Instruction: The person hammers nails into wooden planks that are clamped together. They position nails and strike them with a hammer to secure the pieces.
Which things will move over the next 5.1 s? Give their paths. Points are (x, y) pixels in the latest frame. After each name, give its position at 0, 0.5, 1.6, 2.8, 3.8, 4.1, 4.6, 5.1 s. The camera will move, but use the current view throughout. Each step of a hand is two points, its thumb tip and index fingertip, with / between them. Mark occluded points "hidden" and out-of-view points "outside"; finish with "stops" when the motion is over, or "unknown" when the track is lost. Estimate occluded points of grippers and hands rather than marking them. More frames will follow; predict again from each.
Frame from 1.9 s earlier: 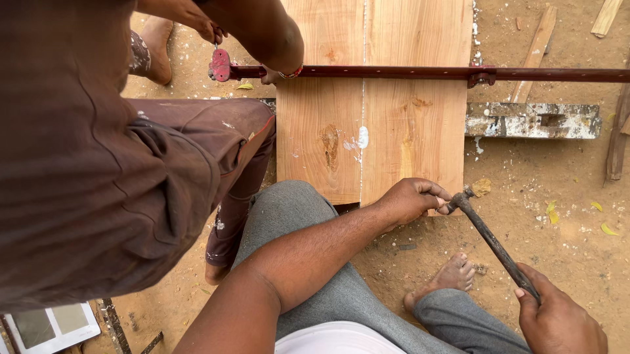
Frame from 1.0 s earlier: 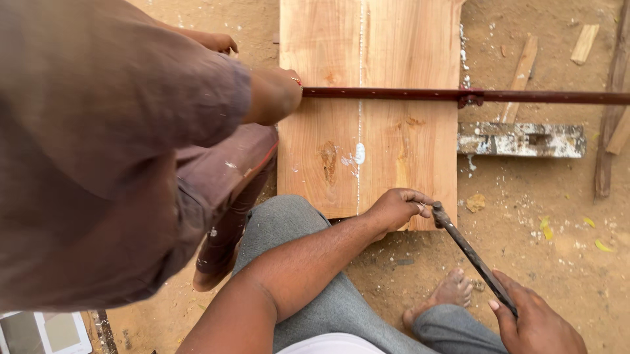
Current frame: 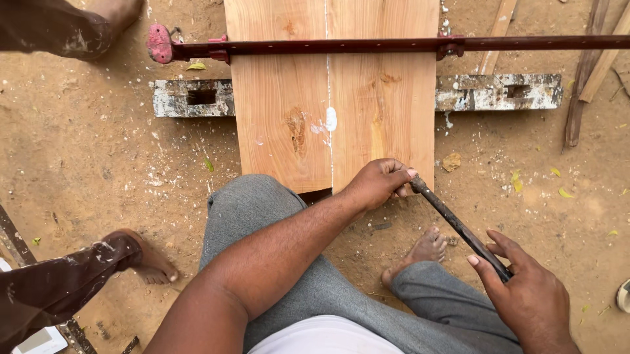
metal hammer with dark handle: (459, 227) (464, 233) (486, 222) (405, 161) stops
small steel nails: (404, 173) (406, 175) hidden (388, 186) (436, 229) (436, 227) (432, 205) (436, 193)
left hand: (412, 174)/(408, 182) (402, 155)/(414, 168) (388, 169)/(400, 161) (397, 172)/(401, 176) (432, 233)/(433, 227) (436, 234)/(436, 226) (438, 203)/(438, 200) (435, 197)/(439, 191)
right hand: (473, 260)/(495, 233) (465, 262)/(489, 238) (488, 262)/(487, 246) (447, 164)/(450, 161) (445, 238)/(448, 231) (442, 235)/(445, 231) (438, 232)/(435, 236) (431, 231)/(429, 222)

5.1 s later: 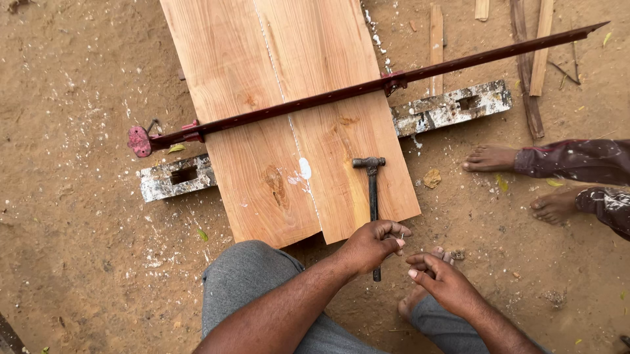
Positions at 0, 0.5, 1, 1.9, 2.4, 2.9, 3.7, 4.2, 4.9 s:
metal hammer with dark handle: (374, 210) (374, 210) (367, 222) (385, 180) (396, 181) (390, 194) (402, 188) (397, 188) (398, 181)
small steel nails: (402, 238) (395, 247) hidden hidden (377, 174) (344, 190) hidden hidden (237, 264)
left hand: (401, 243)/(405, 235) (393, 251)/(400, 242) (370, 205)/(375, 214) (367, 170)/(377, 173) (374, 163)/(383, 165) (340, 178)/(347, 194) (234, 224)/(236, 213) (158, 274)/(149, 256) (237, 273)/(242, 272)
right hand: (412, 272)/(410, 261) (406, 273)/(408, 262) (352, 250)/(359, 249) (407, 201)/(399, 190) (422, 208)/(410, 186) (416, 223)/(397, 198) (429, 209)/(415, 192) (425, 189)/(415, 174) (417, 186)/(420, 178)

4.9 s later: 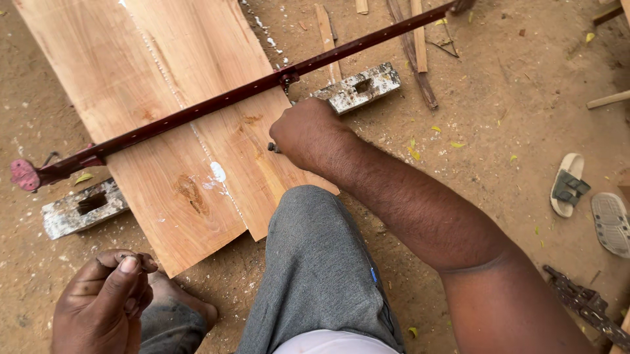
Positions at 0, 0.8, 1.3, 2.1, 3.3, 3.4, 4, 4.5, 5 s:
metal hammer with dark handle: (278, 148) (286, 142) (286, 144) (286, 153) (285, 154) (284, 153) (290, 168) (294, 167) (283, 164)
long thin wooden strip: hidden hidden hidden hidden (417, 18) (417, 18) (268, 104) (249, 140) (205, 174)
small steel nails: (128, 256) (164, 227) (167, 225) hidden hidden hidden hidden hidden hidden
left hand: (128, 263)/(137, 264) (158, 241)/(166, 221) (163, 235)/(170, 217) (173, 123)/(197, 124) (212, 125)/(223, 128) (210, 120)/(219, 120) (211, 156)/(194, 138) (196, 181)/(198, 170) (148, 219)/(139, 212)
right hand: (294, 147)/(297, 141) (316, 152)/(299, 141) (320, 153)/(296, 139) (323, 158)/(305, 149) (319, 165)/(297, 148) (318, 172)/(299, 153) (323, 187)/(307, 170) (324, 185)/(314, 168) (314, 173)/(301, 161)

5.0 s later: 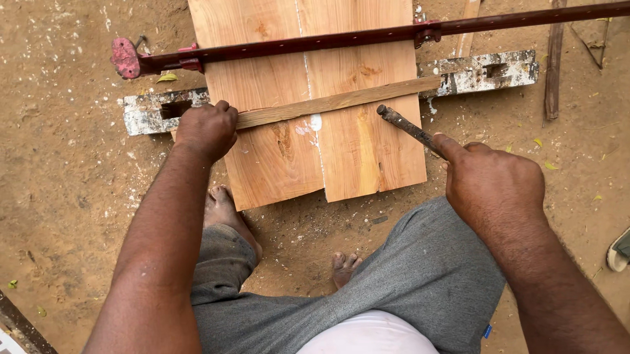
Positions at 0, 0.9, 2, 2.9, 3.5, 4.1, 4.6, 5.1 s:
metal hammer with dark handle: (418, 134) (469, 145) (364, 151) (366, 155) (413, 139) (366, 152) (380, 136) (368, 150)
long thin wooden strip: (310, 107) (309, 112) (305, 118) (304, 118) (306, 121) (301, 112) stops
left hand: (230, 130)/(221, 119) (340, 118)/(343, 117) (335, 109)/(330, 105) (333, 109)/(329, 105) (304, 122)/(301, 116) (303, 118)/(301, 113) (268, 85)/(269, 76) (291, 96)/(290, 88)
right hand: (455, 160)/(440, 138) (484, 188)/(477, 187) (369, 167)/(366, 163) (369, 167)/(362, 163) (395, 163)/(386, 166) (363, 157)/(363, 164) (373, 159)/(375, 157) (367, 166)/(367, 174)

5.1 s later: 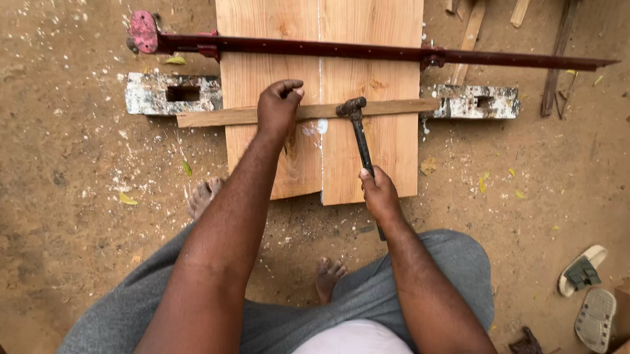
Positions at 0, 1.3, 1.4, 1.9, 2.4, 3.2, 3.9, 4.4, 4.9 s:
metal hammer with dark handle: (365, 157) (347, 145) (349, 141) (360, 144) (342, 143) (354, 150) (353, 149) (349, 148) (342, 145)
small steel nails: hidden hidden hidden hidden (257, 79) hidden hidden (272, 59) (272, 59)
left hand: (302, 92)/(301, 85) (315, 109)/(312, 104) (316, 107)/(313, 103) (278, 96)/(271, 81) (257, 72)/(255, 55) (263, 93)/(259, 87) (286, 99)/(274, 99) (250, 94)/(256, 72) (249, 111)/(248, 75)
right hand: (362, 173)/(360, 181) (356, 166)/(360, 164) (357, 165)/(362, 161) (358, 165)/(362, 156) (343, 162)/(349, 159) (357, 162)/(362, 171) (352, 163)/(355, 174) (350, 162)/(356, 172) (346, 160)/(348, 170)

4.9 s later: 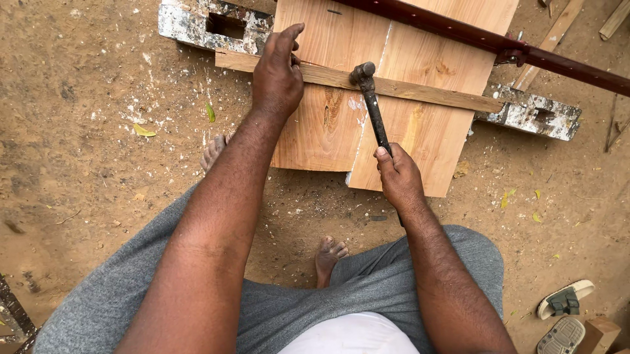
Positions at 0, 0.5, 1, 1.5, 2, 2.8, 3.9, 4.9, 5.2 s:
metal hammer with dark handle: (379, 131) (351, 113) (346, 112) (351, 109) (441, 80) (350, 112) (505, 205) (489, 209) (485, 206)
left hand: (287, 65)/(299, 23) (293, 63)/(307, 24) (302, 65)/(301, 17) (298, 66)/(288, 7) (291, 110)/(259, 29) (277, 108)/(253, 10) (457, 176)/(465, 147) outside outside
right hand: (380, 148)/(377, 159) (356, 138)/(352, 143) (352, 140)/(350, 138) (359, 137)/(357, 133) (400, 146)/(390, 137) (365, 142)/(371, 145) (500, 206)/(500, 202) (491, 216)/(494, 201) (485, 214)/(490, 199)

